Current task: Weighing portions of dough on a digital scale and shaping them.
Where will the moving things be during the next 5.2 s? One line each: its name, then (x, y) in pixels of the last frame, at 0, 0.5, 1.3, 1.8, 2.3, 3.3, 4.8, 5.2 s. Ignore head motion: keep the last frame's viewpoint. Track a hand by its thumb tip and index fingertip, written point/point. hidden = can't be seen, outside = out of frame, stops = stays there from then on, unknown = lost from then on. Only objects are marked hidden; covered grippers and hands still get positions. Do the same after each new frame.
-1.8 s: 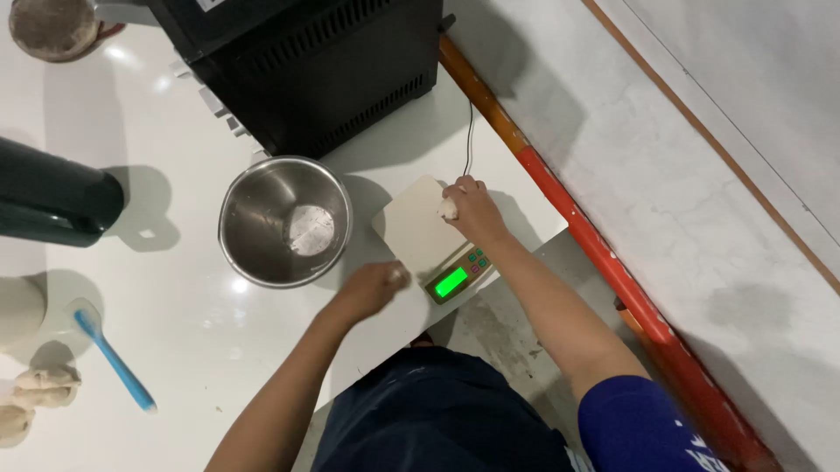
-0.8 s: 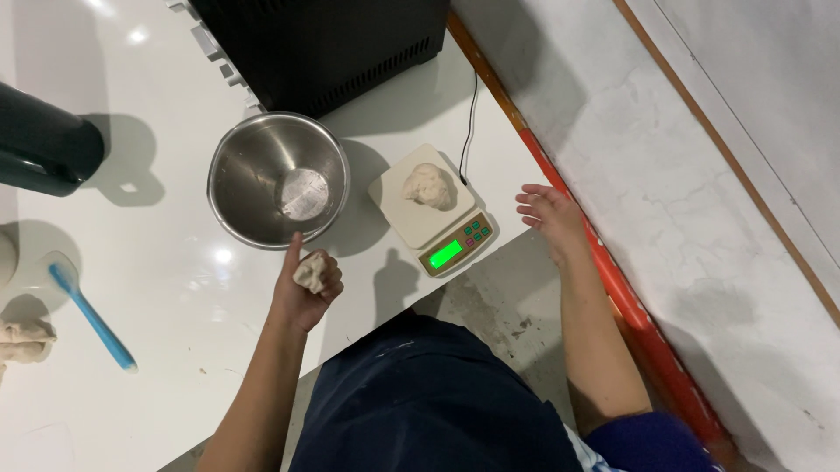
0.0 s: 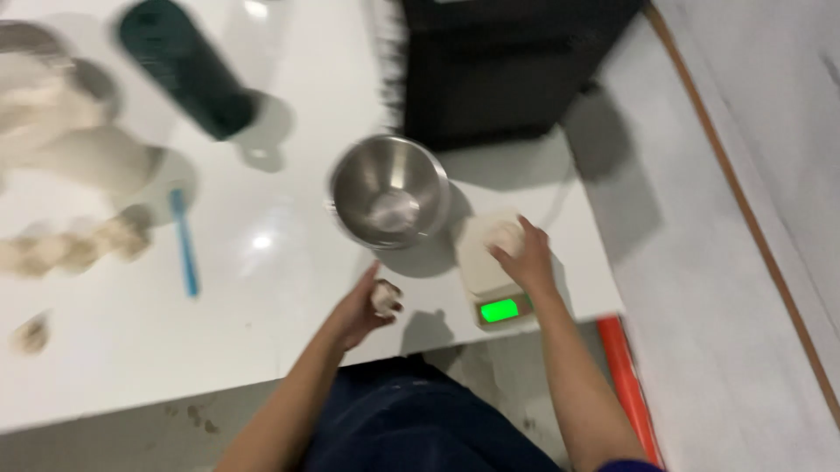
round dough portion: (504, 239) (552, 220) outside outside stops
small dough lump: (385, 298) (258, 331) (98, 344) outside stops
large dough piece: hidden outside outside outside outside (76, 319) (77, 325) (120, 298)
left hand: (378, 265)/(396, 286) (270, 311)/(265, 310) (113, 342)/(101, 332) outside outside (132, 338)/(94, 325) (109, 341)/(84, 309) (96, 342)/(64, 306)
right hand: (493, 251)/(522, 217) (511, 204)/(514, 192) (5, 306)/outside (5, 286)/outside (136, 377)/(98, 348) (84, 332)/(104, 321) (134, 326)/(70, 319) (132, 304)/(139, 271)

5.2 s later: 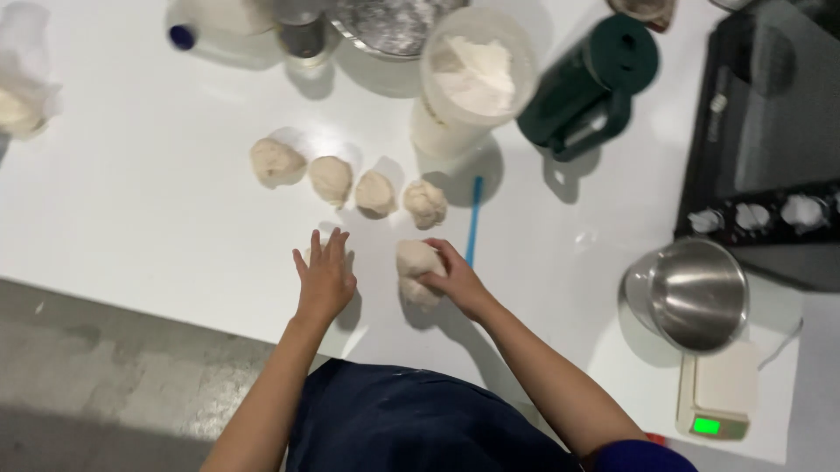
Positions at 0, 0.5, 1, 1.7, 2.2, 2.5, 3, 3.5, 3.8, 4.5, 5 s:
large dough piece: (419, 271) (675, 375) (711, 388) (722, 395) (724, 395) (725, 395) (727, 396) (692, 388) (743, 406) (743, 406) (696, 393)
ragged dough scraps: hidden hidden hidden hidden hidden hidden (716, 439) (677, 396) (619, 381) (640, 392) (658, 401)
left hand: (353, 281)/(345, 237) (522, 335)/(529, 319) (634, 389)/(646, 374) (672, 389)/(708, 357) (659, 379)/(657, 365) (661, 397)/(655, 375) (653, 410)/(634, 398) (622, 392)/(613, 357) (572, 371)/(565, 360) (609, 376)/(615, 357) (646, 368)/(649, 355)
right hand: (419, 279)/(421, 245) (666, 393)/(685, 356) (717, 420)/(765, 384) outside/(770, 459) (674, 406)/(706, 373) (680, 395)/(690, 380) (716, 390)/(729, 380) (673, 397)/(690, 368) (739, 402)/(770, 379) (749, 437)/(746, 423) (695, 422)/(707, 379)

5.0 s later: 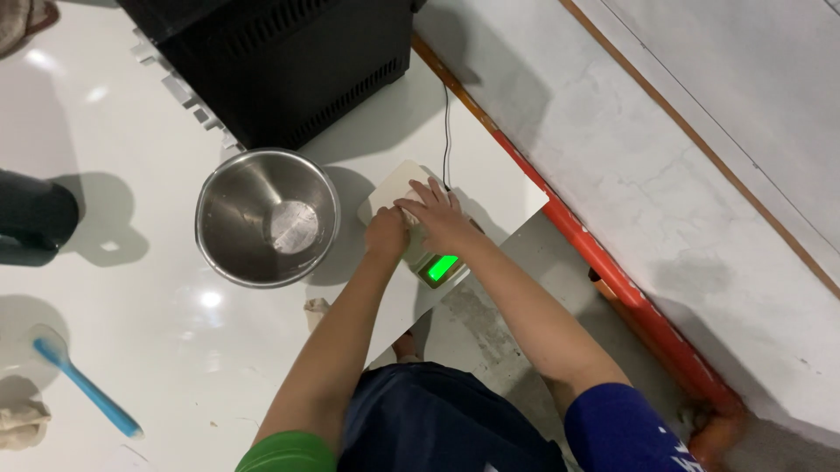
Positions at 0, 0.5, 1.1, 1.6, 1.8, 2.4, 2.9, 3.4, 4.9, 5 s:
large dough piece: (412, 218) (412, 205) (403, 200) (403, 200) (403, 200) (400, 214) (413, 215) (401, 210) stops
ragged dough scraps: (316, 312) (316, 312) (320, 299) (307, 301) (300, 308) (294, 319) stops
left hand: (403, 225)/(396, 213) (403, 220)/(402, 225) (331, 295)/(329, 285) (327, 310)/(294, 287) (330, 320)/(279, 294) (345, 310)/(332, 309) (419, 228)/(403, 225) (399, 222)/(392, 223) (298, 312)/(276, 289) (296, 310)/(285, 289)
right hand: (432, 239)/(396, 204) (416, 215)/(406, 189) (414, 198)/(412, 156) (477, 202)/(475, 189) (475, 202)/(471, 192) (415, 231)/(388, 196) (424, 231)/(406, 211) (413, 214)/(400, 203) (495, 208)/(488, 191) (490, 206)/(483, 190)

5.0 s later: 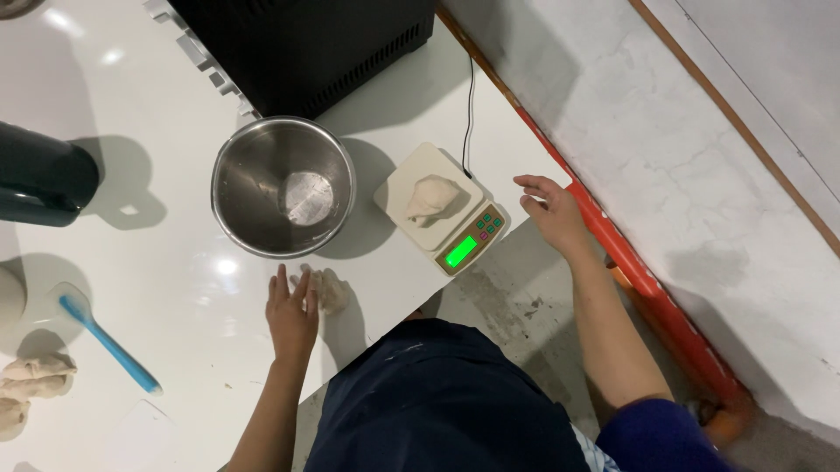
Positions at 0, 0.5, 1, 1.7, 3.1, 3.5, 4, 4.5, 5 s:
large dough piece: (432, 198) (426, 211) (438, 221) (429, 203) (432, 203) (426, 200) (454, 175) (473, 213) (459, 232)
empty steel mixing bowl: (282, 186) (282, 186) (282, 186) (291, 199) (191, 222) stops
left hand: (316, 289)/(306, 267) (382, 248)/(388, 238) (437, 210)/(430, 211) (387, 257)/(377, 234) (396, 225)/(386, 225) (351, 294)/(334, 274) (308, 280)/(301, 266) (375, 246)/(373, 230) (439, 258)/(435, 242)
right hand: (522, 198)/(515, 182) (437, 228)/(413, 188) (436, 248)/(427, 194) (429, 231)/(428, 182) (439, 230)/(423, 171) (440, 223)/(421, 182) (455, 177)/(452, 155) (501, 183)/(442, 193) (485, 196)/(414, 204)

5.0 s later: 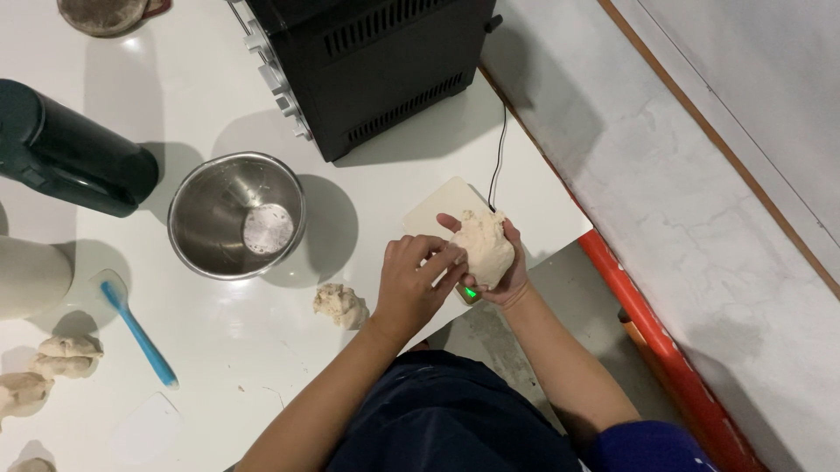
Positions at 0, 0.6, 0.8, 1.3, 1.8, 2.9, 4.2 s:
large dough piece: (482, 248) (477, 248) (474, 252) (468, 268) (443, 280) (458, 215) (442, 209)
left hand: (462, 269)/(460, 253) (444, 267)/(448, 251) (446, 271)/(447, 255) (438, 265)/(434, 227) (446, 259)/(430, 258) (343, 264)/(330, 260) (326, 307)/(328, 288)
right hand: (509, 217)/(441, 219) (503, 217)/(434, 222) (496, 220)/(430, 226) (488, 249)/(432, 241) (437, 305)/(426, 271) (443, 238)/(459, 203) (522, 266)/(529, 229)

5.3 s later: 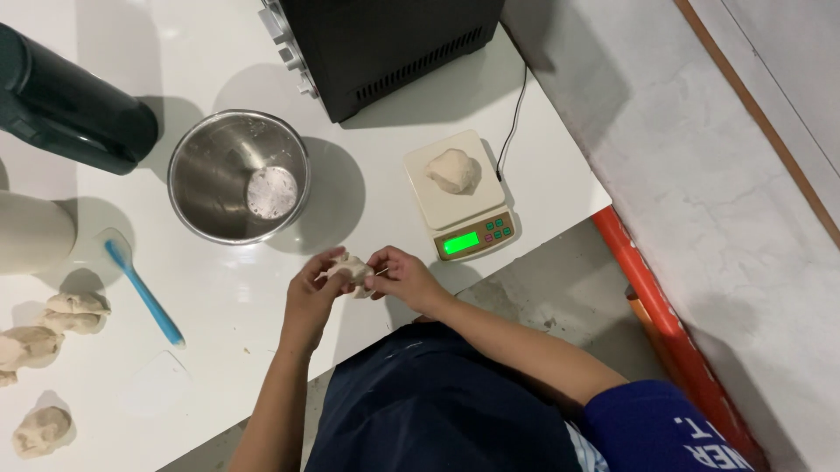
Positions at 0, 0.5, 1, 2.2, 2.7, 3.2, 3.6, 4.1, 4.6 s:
large dough piece: (453, 170) (453, 170) (453, 170) (453, 170) (453, 170) (447, 172) (443, 179) (444, 184) (487, 142)
ragged dough scraps: (350, 274) (333, 270) (334, 280) (345, 277) (344, 279) (339, 275) (341, 281) (351, 282) (351, 282)
left hand: (345, 273)/(343, 252) (354, 284)/(354, 287) (327, 275)/(335, 275) (349, 278)/(342, 262) (338, 283)/(330, 270) (338, 282)/(329, 268) (343, 279)/(334, 267) (355, 276)/(349, 263) (331, 303)/(320, 293)
right hand: (367, 283)/(365, 270) (369, 297)/(366, 283) (448, 165)/(454, 159) (484, 169)/(470, 151) (492, 167)/(479, 144) (441, 173)/(452, 141) (443, 167)/(446, 157) (451, 172)/(455, 142) (477, 140)/(489, 122)

